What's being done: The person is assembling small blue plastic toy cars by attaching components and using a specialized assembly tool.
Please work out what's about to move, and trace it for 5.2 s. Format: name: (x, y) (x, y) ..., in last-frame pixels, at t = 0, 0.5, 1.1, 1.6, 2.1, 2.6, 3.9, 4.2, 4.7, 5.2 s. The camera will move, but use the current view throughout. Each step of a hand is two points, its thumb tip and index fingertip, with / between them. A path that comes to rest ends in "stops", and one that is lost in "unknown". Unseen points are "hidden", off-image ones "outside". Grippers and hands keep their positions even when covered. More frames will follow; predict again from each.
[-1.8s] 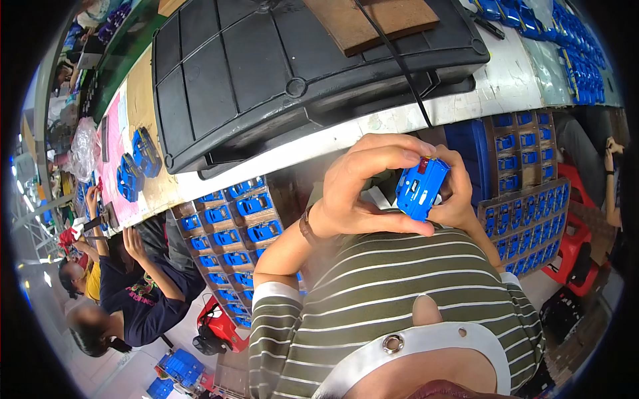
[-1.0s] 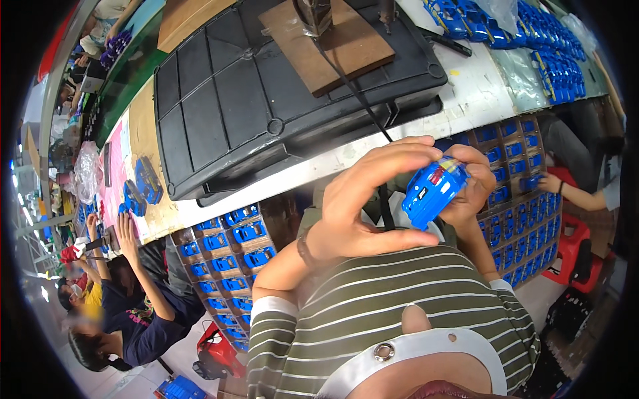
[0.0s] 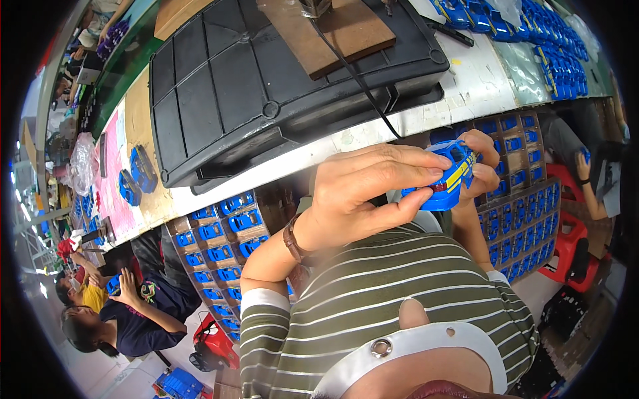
blue toy car body shell: (442, 178) (425, 171) (468, 96) (445, 47) (445, 56) (452, 61) (447, 58) (449, 53) (443, 45) (470, 108)
left hand: (421, 193)/(435, 177) (403, 189)/(409, 138) (375, 58)/(417, 68) (347, 30)/(389, 33) (347, 36)/(390, 42) (344, 29)/(390, 45) (336, 30)/(384, 43) (336, 26)/(385, 43) (340, 23)/(389, 41) (384, 70)/(422, 87)
right hand: (428, 153)/(472, 165) (419, 182)/(454, 148) (467, 138)/(521, 64) (445, 89)/outside (442, 108)/(490, 10) (450, 98)/(489, 40) (446, 106)/(491, 49) (446, 98)/(497, 44) (442, 96)/(483, 16) (471, 155)/(513, 89)

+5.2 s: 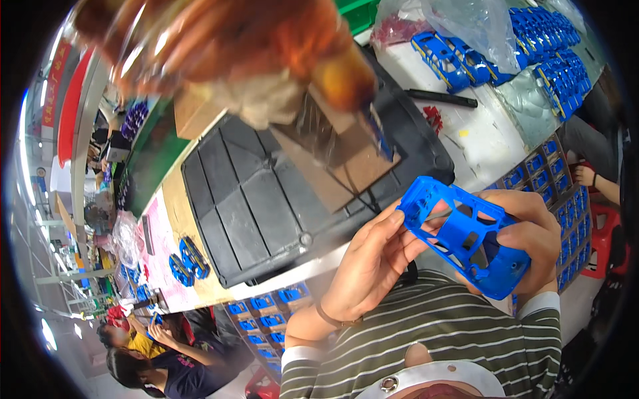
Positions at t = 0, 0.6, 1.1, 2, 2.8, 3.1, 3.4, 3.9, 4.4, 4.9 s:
blue toy car body shell: (464, 235) (224, 316) (176, 278) (178, 285) stops
blue toy car body shell: hidden hidden hidden (550, 99) (428, 276) (426, 269) (431, 268) (439, 266) (440, 283) (442, 286)
small red plastic piece: hidden hidden hidden hidden hidden hidden (455, 105) (474, 203) (472, 244) (461, 283)
left hand: (392, 204)/(429, 198) (212, 355)/(205, 339) (185, 287)/(175, 283) (399, 281)/(398, 274) (432, 259)/(432, 224) (431, 256)/(431, 219) (435, 253)/(438, 221) (423, 266)/(442, 230) (447, 297)/(448, 250) (456, 294)/(444, 255)
right hand: (464, 272)/(496, 233) (452, 334)/(474, 285) (509, 182)/(518, 163) (560, 120)/(567, 114) (441, 112)/(433, 107) (442, 108)/(440, 103) (457, 107)/(453, 99) (476, 206)/(475, 194) (473, 244)/(475, 236) (465, 283)/(461, 277)

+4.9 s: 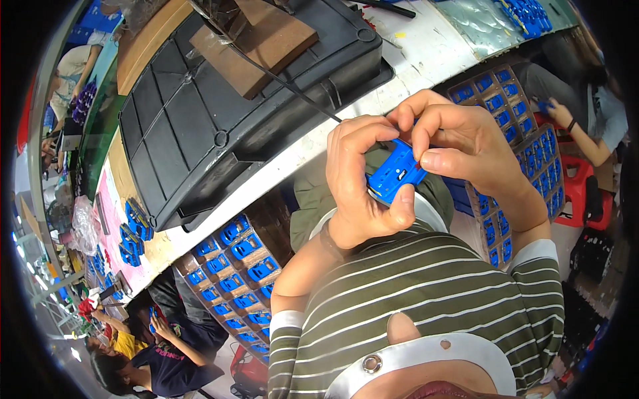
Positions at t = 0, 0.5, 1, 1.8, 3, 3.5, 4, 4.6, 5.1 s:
blue toy car body shell: (395, 174) (392, 182) (394, 187) (392, 183) (392, 186) (388, 181) (348, 106) (364, 52) (342, 35)
small red plastic piece: (418, 163) (409, 170) (411, 174) (411, 167) (408, 167) (405, 155) hidden hidden hidden
left hand: (416, 183)/(389, 132) (412, 191)/(378, 145) (415, 198)/(393, 156) (414, 191)/(389, 156) (416, 194)/(393, 157) (406, 237)/(399, 162) (266, 62)/(311, 53) (267, 36)/(325, 36) (250, 31)/(307, 32)
right hand: (424, 161)/(418, 156) (415, 170)/(416, 154) (419, 171)/(420, 156) (423, 167)/(426, 160) (419, 173)/(421, 159) (406, 157)/(409, 143) (369, 181)/(382, 113) (378, 105)/outside (351, 97)/outside

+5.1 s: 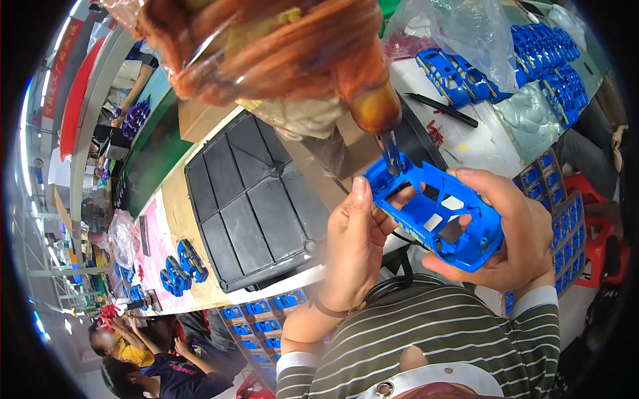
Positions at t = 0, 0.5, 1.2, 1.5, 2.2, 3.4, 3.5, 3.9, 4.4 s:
blue toy car body shell: (433, 210) (433, 221) (427, 227) (430, 231) (430, 233) (428, 232) (428, 232) (429, 219) (445, 243)
left hand: (356, 176)/(396, 169) (353, 179)/(393, 175) (341, 183)/(380, 176) (340, 188)/(379, 179) (341, 189)/(380, 180) (339, 178)/(379, 176) (339, 175)/(378, 177) (354, 170)/(392, 175) (375, 193)/(413, 195)
right hand: (428, 260)/(461, 172) (422, 276)/(472, 184) (416, 278)/(474, 188) (416, 286)/(481, 193) (405, 289)/(480, 192) (405, 286)/(477, 186) (408, 283)/(477, 188) (412, 255)/(465, 175) (441, 284)/(488, 212)

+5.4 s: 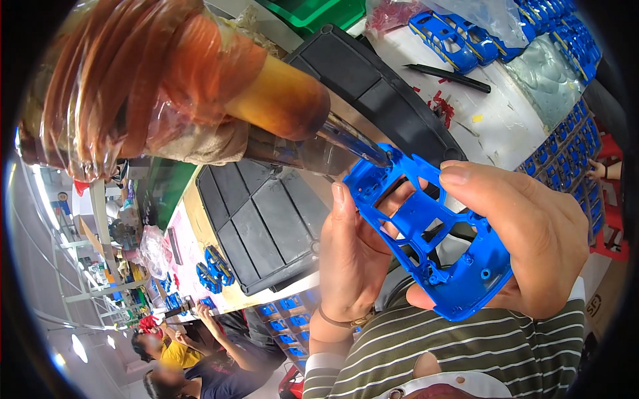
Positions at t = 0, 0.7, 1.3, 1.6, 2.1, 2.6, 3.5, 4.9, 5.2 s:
blue toy car body shell: (427, 227) (437, 237) (439, 248) (435, 249) (444, 226) (481, 238) (497, 280) (432, 294) (414, 321)
left hand: (324, 189)/(382, 163) (294, 205)/(369, 162) (328, 175)/(392, 165) (319, 175)/(387, 160) (338, 181)/(395, 163) (448, 212)/(435, 183) (385, 256)/(400, 253) (386, 273)/(384, 259) (326, 278)/(332, 273)
right hand: (412, 292)/(468, 182) (414, 306)/(470, 182) (412, 314)/(473, 182) (405, 309)/(468, 180) (431, 287)/(472, 172) (467, 296)/(507, 263) (493, 318)/(520, 331) (433, 337)/(439, 356) (436, 335)/(445, 351)

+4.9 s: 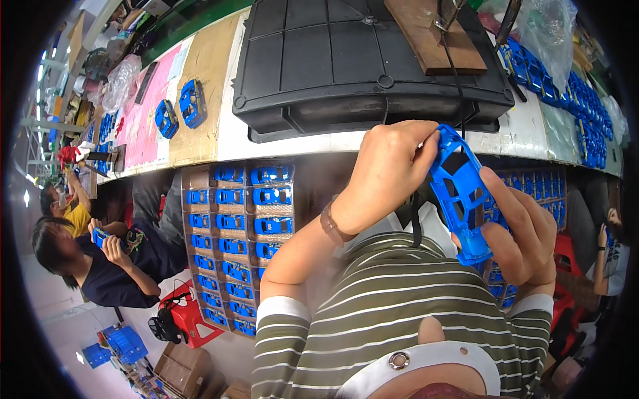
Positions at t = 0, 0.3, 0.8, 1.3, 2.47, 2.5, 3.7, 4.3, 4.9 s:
blue toy car body shell: (460, 193) (470, 185) (422, 208) (333, 204) (170, 113) stops
blue toy car body shell: hidden hidden hidden hidden hidden hidden (582, 142) (557, 160) (463, 191)
left hand: (437, 141)/(434, 132) (382, 110)/(387, 111) (377, 166)/(395, 159) (239, 191)/(293, 180) (187, 171)/(198, 142) (207, 213)/(256, 166) (592, 204)/(549, 292) (507, 214)/(538, 168) (449, 211)/(466, 168)
right hand: (474, 221)/(500, 225) (479, 217)/(508, 216) (436, 248)/(464, 218) (377, 247)/(336, 199) unknown

